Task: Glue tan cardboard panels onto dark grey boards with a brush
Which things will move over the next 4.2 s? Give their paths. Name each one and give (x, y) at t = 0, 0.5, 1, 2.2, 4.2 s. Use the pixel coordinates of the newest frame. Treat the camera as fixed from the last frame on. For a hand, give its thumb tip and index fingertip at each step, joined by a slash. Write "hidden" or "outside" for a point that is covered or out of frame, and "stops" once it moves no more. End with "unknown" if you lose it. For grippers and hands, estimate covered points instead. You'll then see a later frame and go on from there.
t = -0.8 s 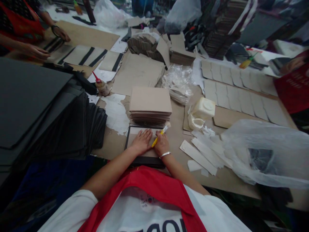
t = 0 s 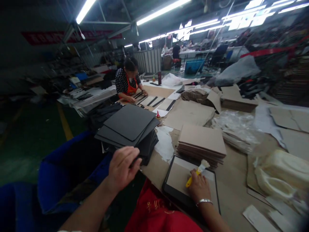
yellow-handled glue brush: (197, 173) (222, 190) (240, 203) (190, 174) (233, 132)
dark grey board: (129, 121) (127, 121) (175, 169) (189, 186) (190, 188)
left hand: (139, 161)/(141, 151) (123, 142)/(126, 138) (203, 223)/(203, 221) (188, 211)/(191, 204) (209, 153)/(209, 146)
right hand: (193, 181)/(189, 174) (211, 189)/(211, 184) (228, 197)/(229, 195) (187, 171)/(186, 173) (225, 132)/(226, 132)

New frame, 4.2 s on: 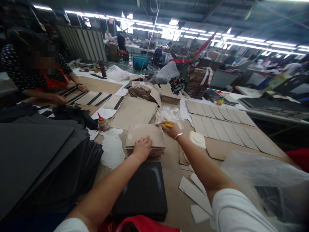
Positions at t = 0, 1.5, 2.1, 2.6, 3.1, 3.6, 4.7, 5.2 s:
yellow-handled glue brush: (166, 125) (183, 166) (163, 153) (163, 153) (216, 186) (184, 190) (170, 179) (172, 179)
tan cardboard panel: (146, 135) (145, 137) (147, 133) (143, 116) (174, 157) (151, 186) (142, 181) (141, 182)
left hand: (152, 149)/(151, 142) (141, 153)/(142, 148) (146, 143)/(145, 143) (122, 129)/(120, 133) (154, 172)/(155, 163) (127, 187)/(128, 190) (123, 183)/(119, 191) (124, 183)/(127, 177)
right hand: (161, 126)/(162, 126) (177, 163)/(176, 161) (156, 155)/(155, 151) (157, 148)/(160, 148) (205, 178)/(209, 176) (174, 189)/(179, 186) (162, 180)/(165, 178) (165, 179)/(168, 175)

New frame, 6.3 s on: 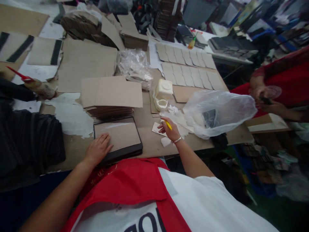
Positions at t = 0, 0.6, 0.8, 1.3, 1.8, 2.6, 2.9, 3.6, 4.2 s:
yellow-handled glue brush: (167, 124) (166, 147) (168, 150) (158, 144) (153, 127) (134, 124) (131, 127) (138, 123) (135, 117)
white paper strip: hidden hidden hidden (144, 142) (132, 130) (114, 127) (113, 130) (118, 128) (115, 124)
translucent white paper strip: hidden hidden hidden hidden hidden (88, 138) (81, 155) stops
left hand: (112, 144)/(111, 137) (112, 145)/(110, 137) (112, 145)/(110, 137) (131, 147)/(127, 130) (125, 133)/(123, 138) (75, 139)/(76, 143) (105, 139)/(108, 139) (108, 130)/(107, 134) (100, 124)/(96, 131)
right hand: (160, 123)/(159, 120) (164, 146)/(163, 144) (164, 148)/(164, 145) (150, 142)/(152, 139) (144, 127)/(147, 124) (125, 132)/(128, 127) (120, 140)/(125, 130) (130, 126)/(134, 123) (130, 119)/(132, 118)

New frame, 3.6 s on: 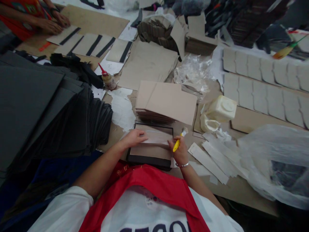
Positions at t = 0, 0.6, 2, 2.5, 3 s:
yellow-handled glue brush: (179, 141) (176, 132) (176, 164) (160, 177) (179, 158)
white paper strip: (155, 137) (153, 130) (133, 156) (133, 156) hidden
dark grey board: (24, 110) (24, 110) outside outside (150, 149)
left hand: (147, 137)/(145, 140) (141, 127)/(136, 131) (2, 167)/outside unknown
right hand: (169, 141)/(173, 139) (170, 132)/(172, 131) (153, 165)/(158, 161) (141, 181)/(146, 175) (170, 159)/(173, 155)

